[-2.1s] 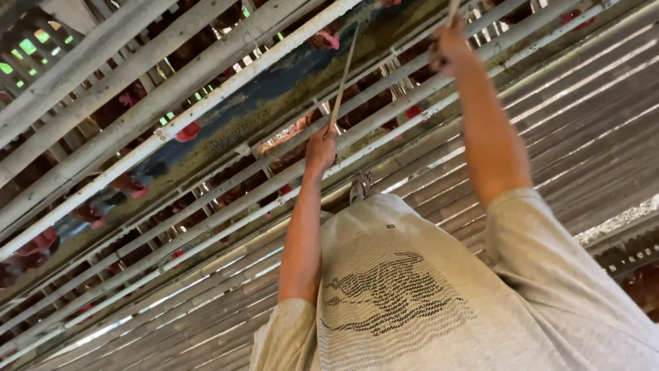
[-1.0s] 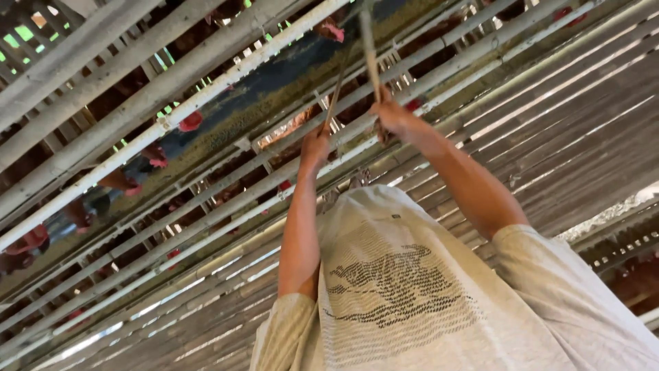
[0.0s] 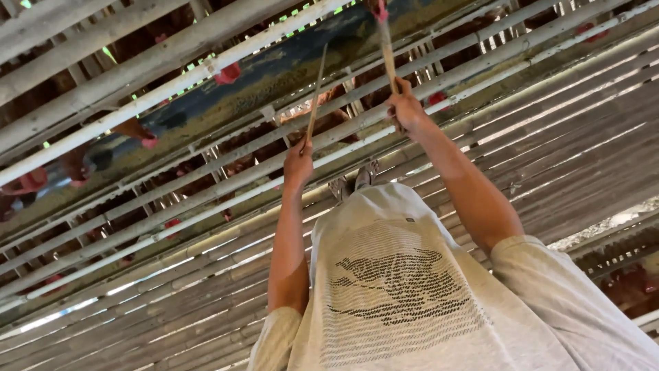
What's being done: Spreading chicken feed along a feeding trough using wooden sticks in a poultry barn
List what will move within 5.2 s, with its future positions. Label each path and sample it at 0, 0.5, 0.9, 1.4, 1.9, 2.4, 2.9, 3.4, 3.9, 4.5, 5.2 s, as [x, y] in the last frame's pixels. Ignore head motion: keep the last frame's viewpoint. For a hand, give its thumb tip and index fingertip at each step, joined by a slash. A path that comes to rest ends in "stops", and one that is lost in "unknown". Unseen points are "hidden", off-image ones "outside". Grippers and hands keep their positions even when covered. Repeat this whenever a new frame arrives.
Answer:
thin wooden stick: [315, 99] [301, 110] [327, 91] [411, 49] [446, 21] [462, 17] [477, 9] [490, 2] outside outside outside
wide flat wooden stick: [390, 68] [369, 87] [428, 60] [448, 31] outside outside outside outside outside outside outside
left hand: [307, 143]/[306, 136] [294, 153]/[293, 145] [320, 135]/[316, 128] [400, 91]/[391, 88] [429, 62]/[420, 62] [446, 58]/[435, 60] [460, 50]/[450, 50] [473, 41]/[462, 44] [473, 40]/[462, 41] [475, 40]/[462, 41] [488, 34]/[471, 39]
right hand: [391, 101]/[395, 83] [378, 112]/[379, 97] [424, 96]/[429, 78] [435, 68]/[445, 48] outside outside outside outside outside outside outside

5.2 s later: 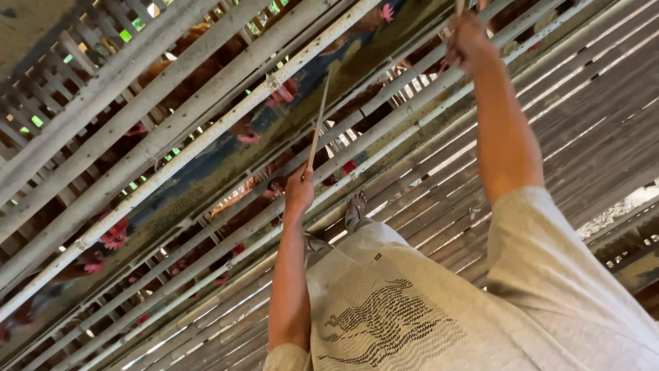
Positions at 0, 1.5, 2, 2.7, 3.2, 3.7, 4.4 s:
thin wooden stick: [319, 122] [285, 165] [247, 200] [228, 219] [225, 223] [220, 230] [238, 210]
wide flat wooden stick: [459, 8] [334, 128] [316, 144] [272, 181] [264, 189] [273, 185] [293, 191]
left hand: [309, 168]/[308, 163] [279, 207]/[284, 196] [251, 242]/[257, 227] [234, 260]/[237, 247] [231, 264]/[235, 250] [228, 273]/[232, 257] [244, 247]/[246, 233]
right hand: [459, 17]/[455, 20] [341, 145]/[347, 136] [318, 165]/[329, 150] [282, 200]/[290, 190] [269, 205]/[274, 189] [278, 200]/[287, 184] [315, 221]/[314, 199]

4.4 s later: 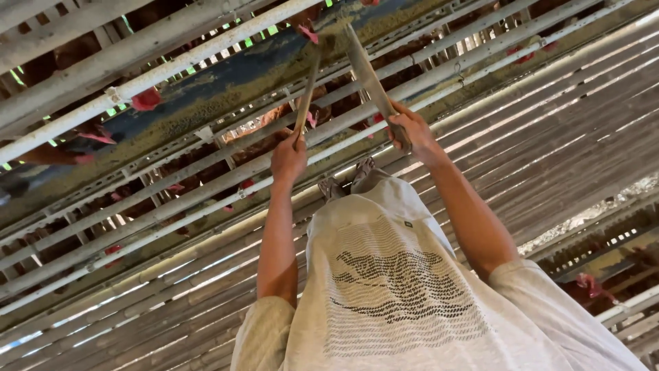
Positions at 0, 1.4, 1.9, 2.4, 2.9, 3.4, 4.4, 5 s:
thin wooden stick: [307, 97] [282, 113] [258, 124] [256, 128] [243, 136] [278, 115] [372, 64] [410, 40]
wide flat wooden stick: [374, 85] [350, 74] [329, 83] [331, 82] [295, 100] [355, 80] [415, 48] [487, 13]
left hand: [306, 138]/[303, 129] [280, 161]/[278, 150] [265, 172]/[262, 162] [265, 176]/[262, 167] [259, 183]/[255, 175] [283, 162]/[280, 151] [375, 110]/[364, 104] [410, 93]/[400, 85]
right hand: [393, 118]/[389, 101] [352, 101]/[358, 87] [332, 113]/[338, 99] [335, 99]/[338, 88] [309, 128]/[312, 114] [368, 102]/[367, 90] [444, 78]/[435, 67] [512, 32]/[502, 29]

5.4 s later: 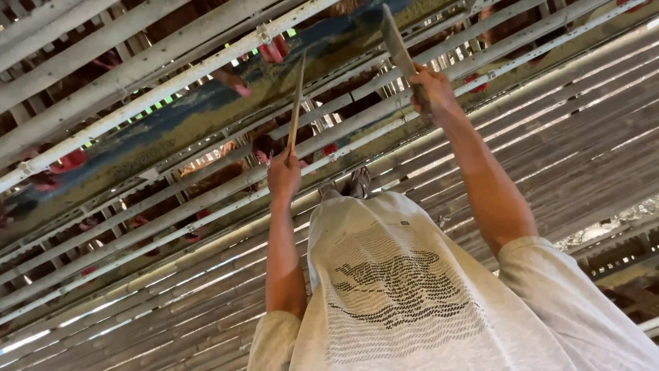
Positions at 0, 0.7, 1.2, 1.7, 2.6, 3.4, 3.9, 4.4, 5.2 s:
thin wooden stick: [297, 105] [264, 121] [274, 120] [305, 93] [423, 28] [452, 11] outside [458, 6] [376, 59]
wide flat wooden stick: [405, 62] [323, 88] [340, 86] [402, 37] outside outside outside outside [453, 15]
left hand: [292, 152]/[292, 146] [265, 170]/[265, 159] [270, 167]/[270, 155] [296, 141]/[292, 134] [413, 76]/[403, 74] [437, 53]/[429, 53] [446, 46]/[438, 46] [444, 51]/[435, 53] [371, 107]/[364, 101]
right hand: [411, 79]/[410, 67] [323, 123]/[332, 109] [347, 118]/[350, 104] [390, 68]/[403, 55] [488, 7]/[488, 4] outside outside outside [445, 53]/[448, 42]

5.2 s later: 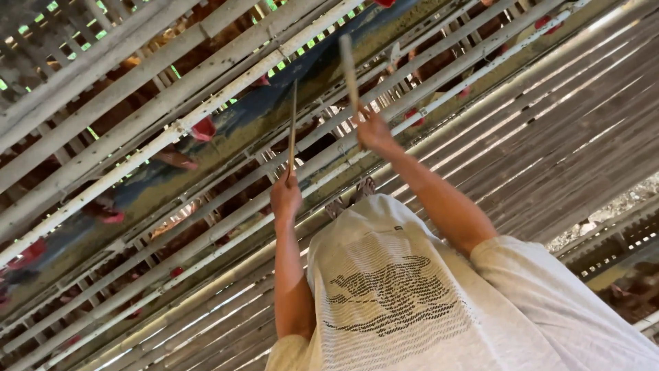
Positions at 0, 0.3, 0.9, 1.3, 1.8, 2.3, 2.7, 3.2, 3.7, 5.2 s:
thin wooden stick: [292, 130] [276, 147] [261, 164] [267, 158] [317, 112] [380, 65] [401, 48] [419, 33] [434, 22] [389, 63]
wide flat wooden stick: [352, 87] [328, 116] [302, 137] [349, 104] [392, 75] [454, 9] outside outside outside [446, 18]
left hand: [293, 174]/[291, 166] [278, 192]/[276, 184] [267, 209]/[264, 199] [271, 204]/[268, 194] [313, 158]/[308, 154] [377, 109]/[370, 105] [399, 93]/[389, 93] [413, 74]/[405, 80] [425, 64]/[418, 64] [397, 111]/[389, 101]
right hand: [350, 120]/[356, 107] [333, 144]/[340, 130] [324, 166]/[323, 151] [350, 145]/[355, 125] [402, 111]/[403, 93] [428, 46]/[439, 36] [462, 25]/[464, 16] outside outside [451, 55]/[449, 42]

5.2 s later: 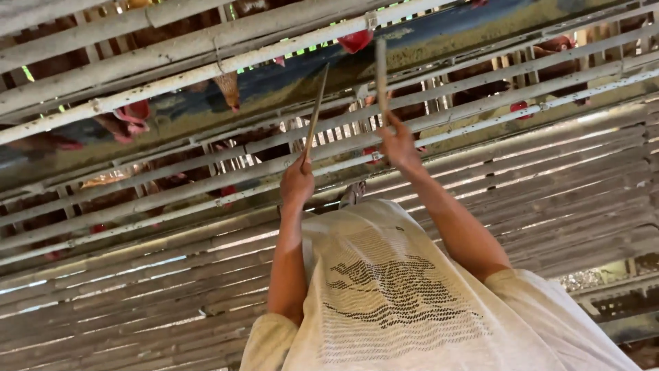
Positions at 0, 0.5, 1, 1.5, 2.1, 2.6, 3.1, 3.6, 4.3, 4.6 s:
thin wooden stick: [315, 115] [306, 121] [303, 121] [293, 125] [297, 122] [341, 105] [390, 91] [427, 81] [450, 70] [455, 67]
wide flat wooden stick: [383, 91] [393, 94] [368, 99] [395, 95] [374, 101] [437, 71] [544, 36] [545, 38] [584, 28] [630, 14]
left hand: [307, 164]/[309, 150] [303, 165]/[303, 155] [297, 165]/[299, 153] [285, 171]/[288, 159] [282, 166]/[283, 156] [326, 151]/[325, 142] [378, 138]/[371, 132] [414, 126]/[406, 120] [438, 115]/[428, 111] [441, 111]/[432, 110]
right hand: [376, 127]/[384, 112] [403, 123]/[406, 111] [366, 138]/[371, 120] [382, 124]/[395, 107] [367, 140]/[375, 123] [414, 108]/[426, 97] [531, 65]/[534, 60] [530, 78]/[531, 69] [573, 55]/[574, 50] [615, 34]/[617, 16]

